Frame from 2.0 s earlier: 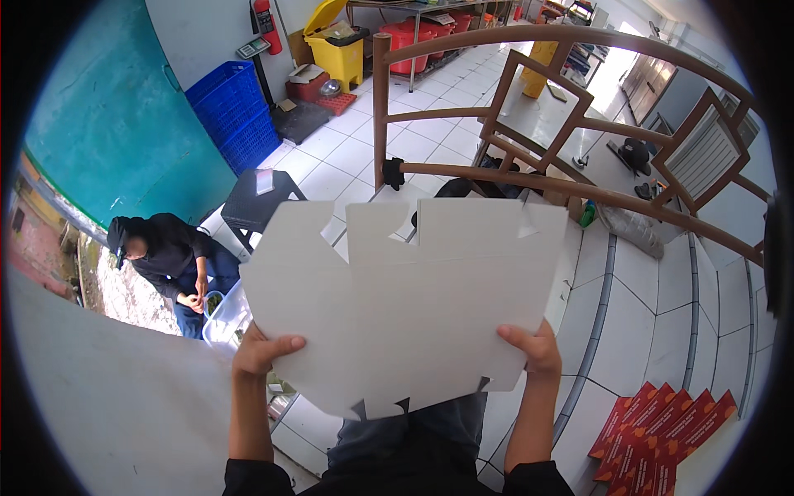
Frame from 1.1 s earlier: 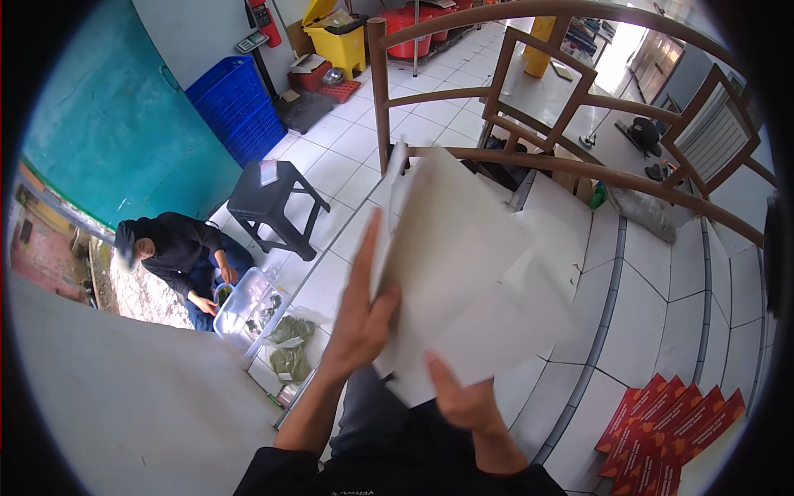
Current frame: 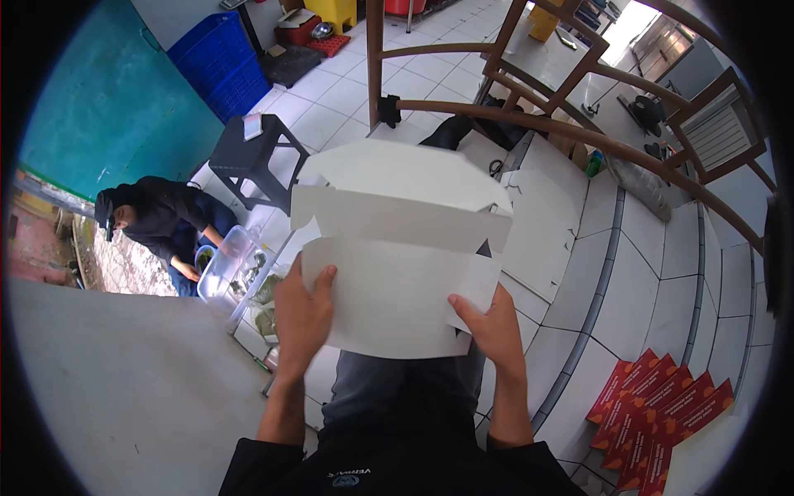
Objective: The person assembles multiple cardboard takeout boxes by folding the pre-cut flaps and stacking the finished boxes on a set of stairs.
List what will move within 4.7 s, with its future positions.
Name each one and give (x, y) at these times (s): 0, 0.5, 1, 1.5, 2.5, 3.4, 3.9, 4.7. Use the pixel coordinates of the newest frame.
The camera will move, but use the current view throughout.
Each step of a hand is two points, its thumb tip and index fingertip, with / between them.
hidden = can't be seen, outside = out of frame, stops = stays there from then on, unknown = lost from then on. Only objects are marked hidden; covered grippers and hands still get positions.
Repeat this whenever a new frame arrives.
bunch of flat white box blanks: (399, 254) (408, 228) (403, 262) (383, 256) (392, 264) (407, 296) (414, 305) (398, 303)
left hand: (337, 270)/(328, 253) (406, 277)/(348, 235) (318, 264)/(314, 250) (335, 327)/(322, 325) (347, 352)/(336, 336) (350, 273)/(336, 269) (361, 270)/(355, 265) (364, 299)/(342, 297)
right hand: (455, 296)/(461, 277) (417, 297)/(443, 288) (439, 364)/(442, 354) (458, 320)/(461, 304) (516, 240)/(496, 226) (479, 274)/(490, 277) (511, 311)/(497, 277) (454, 302)/(448, 318)

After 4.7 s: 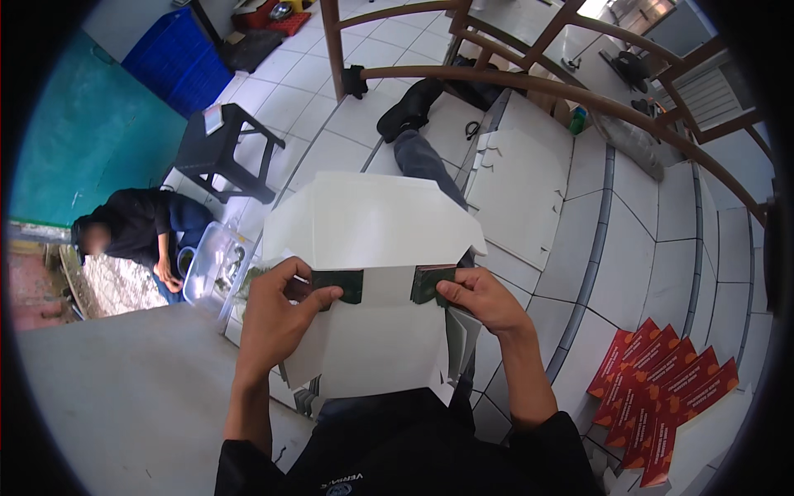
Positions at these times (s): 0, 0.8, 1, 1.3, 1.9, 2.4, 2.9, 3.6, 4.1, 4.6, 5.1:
bunch of flat white box blanks: (378, 285) (526, 190) (529, 196) (510, 201) (525, 204) stops
red and white takeout box: hidden hidden hidden hidden (562, 178) (360, 194) (341, 231) (293, 232) (300, 248) (335, 261) (336, 258)
left hand: (338, 289)/(316, 290) (480, 207)/(445, 156) (440, 233)/(424, 182) (390, 226)/(379, 191) (412, 222)/(399, 187) (370, 270)/(320, 217) (381, 253)/(344, 219) (363, 259)/(368, 251) (348, 249)/(362, 244) (377, 283)/(380, 250) (363, 257)/(355, 211)
right hand: (437, 280)/(433, 296) (574, 240)/(578, 238) (565, 225)/(573, 223) (565, 221)/(566, 219) (620, 227)/(614, 218) (432, 260)/(434, 230) (403, 295)/(414, 256) (396, 287)/(389, 251) (386, 281)/(377, 229) (393, 266)/(387, 243) (387, 277)/(380, 274)

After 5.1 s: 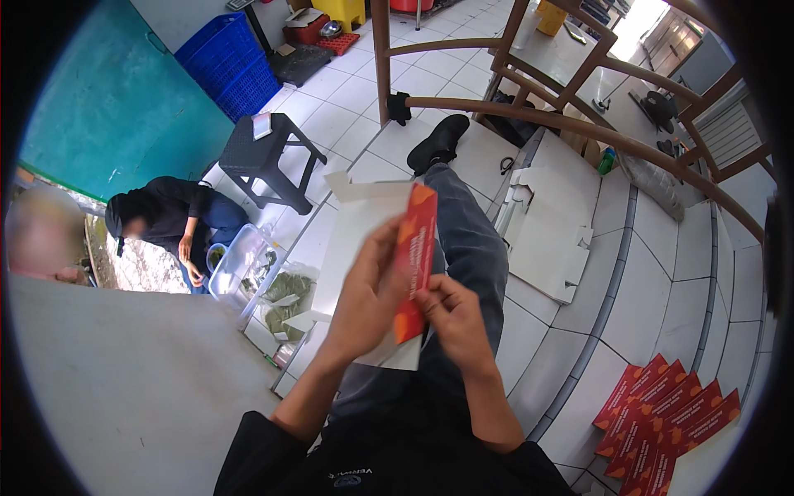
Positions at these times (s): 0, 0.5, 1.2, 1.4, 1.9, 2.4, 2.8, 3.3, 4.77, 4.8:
red and white takeout box: (372, 267) (380, 244) (392, 234) (383, 234) (399, 225) (413, 249) (459, 276) (509, 268) (364, 231) (367, 233)
left hand: (398, 267)/(395, 226) (406, 335)/(427, 293) (414, 295)/(421, 287) (413, 295)/(420, 291) (421, 312)/(429, 303) (362, 250)/(350, 235) (435, 321)/(438, 282) (435, 304)/(421, 283) (407, 296)/(397, 274) (410, 299)/(403, 279)
right hand: (416, 291)/(409, 288) (458, 312)/(448, 305) (464, 293)/(470, 284) (455, 301)/(455, 294) (439, 317)/(440, 298) (410, 331)/(405, 310) (435, 308)/(432, 282) (467, 308)/(474, 295) (420, 277)/(438, 245) (420, 282)/(436, 254)

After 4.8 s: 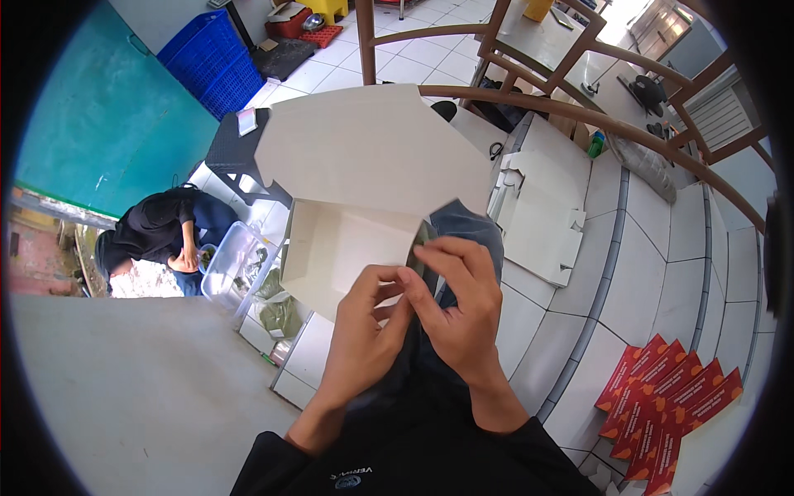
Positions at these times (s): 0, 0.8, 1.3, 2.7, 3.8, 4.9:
red and white takeout box: (362, 223) (370, 285) (371, 282) (717, 313) hidden hidden
left hand: (409, 289)/(401, 269) (425, 302)/(424, 292) (429, 291)/(432, 280) (527, 323)/(556, 265) (524, 287)/(531, 254) (507, 254)/(508, 238)
right hand: (419, 272)/(434, 243) (451, 280)/(457, 279) (447, 296)/(454, 289) (581, 356)/(611, 343) (611, 361)/(631, 342) (544, 272)/(556, 261)

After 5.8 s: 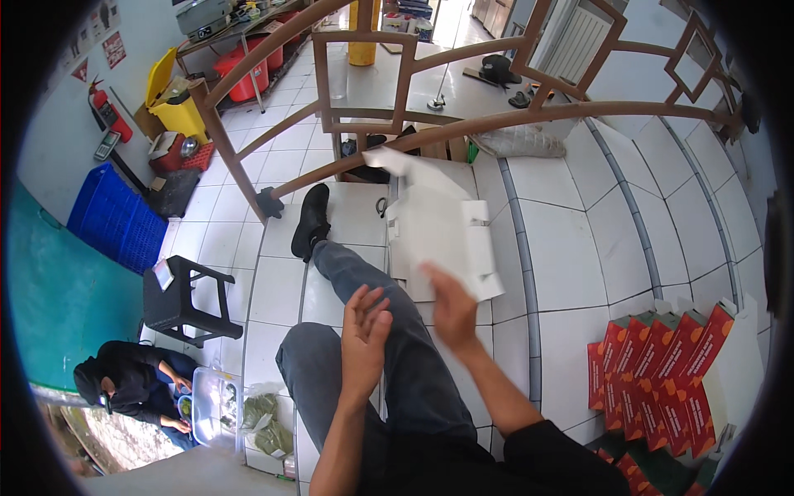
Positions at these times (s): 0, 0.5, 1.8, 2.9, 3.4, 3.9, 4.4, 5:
red and white takeout box: (444, 229) (297, 321) (285, 402) (300, 417) (308, 410) (301, 382) (296, 354) (289, 365)
left hand: (381, 309)/(378, 289) (306, 380)/(298, 375) (324, 375)/(326, 361) (310, 373)/(327, 359) (349, 390)/(340, 378) (322, 362)/(304, 346) (345, 389)/(332, 357) (352, 389)/(355, 384)
right hand: (443, 285)/(434, 268) (385, 322)/(394, 292) (345, 389)/(337, 386) (368, 397)/(348, 366) (351, 384)/(337, 365) (352, 395)/(346, 392) (376, 393)/(351, 389) (388, 383)/(373, 385)

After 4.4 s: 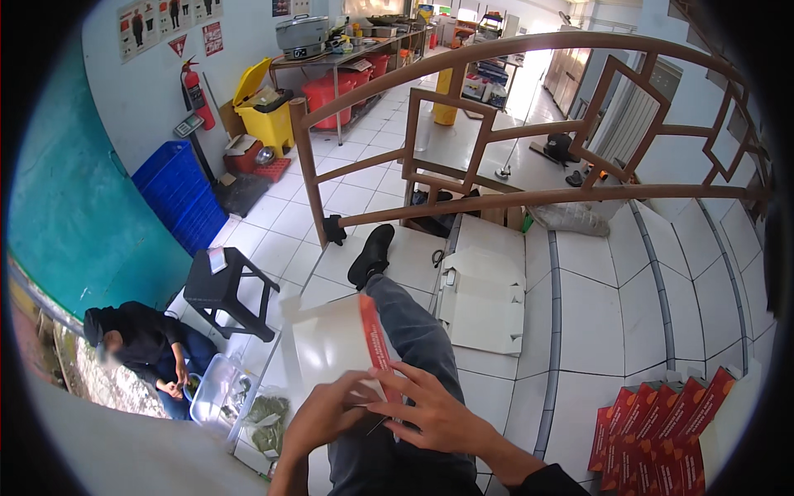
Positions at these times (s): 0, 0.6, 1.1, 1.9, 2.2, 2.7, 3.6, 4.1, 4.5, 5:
red and white takeout box: (341, 353) (334, 363) (402, 358) (441, 345) (452, 371) (349, 360) (324, 417) hidden hidden hidden
left hand: (368, 403)/(365, 372) (376, 403)/(380, 399) (341, 377)/(310, 354) (395, 398)/(379, 381) (392, 396)/(372, 389) (370, 392)/(345, 378) (356, 398)/(360, 389) (455, 379)/(458, 374) (447, 373)/(448, 370) (479, 433)/(503, 421)
right hand: (397, 411)/(377, 400) (409, 405)/(397, 402) (369, 422)/(370, 407) (425, 372)/(424, 360) (414, 392)/(410, 385) (362, 456)/(349, 445) (372, 400)/(377, 393) unknown

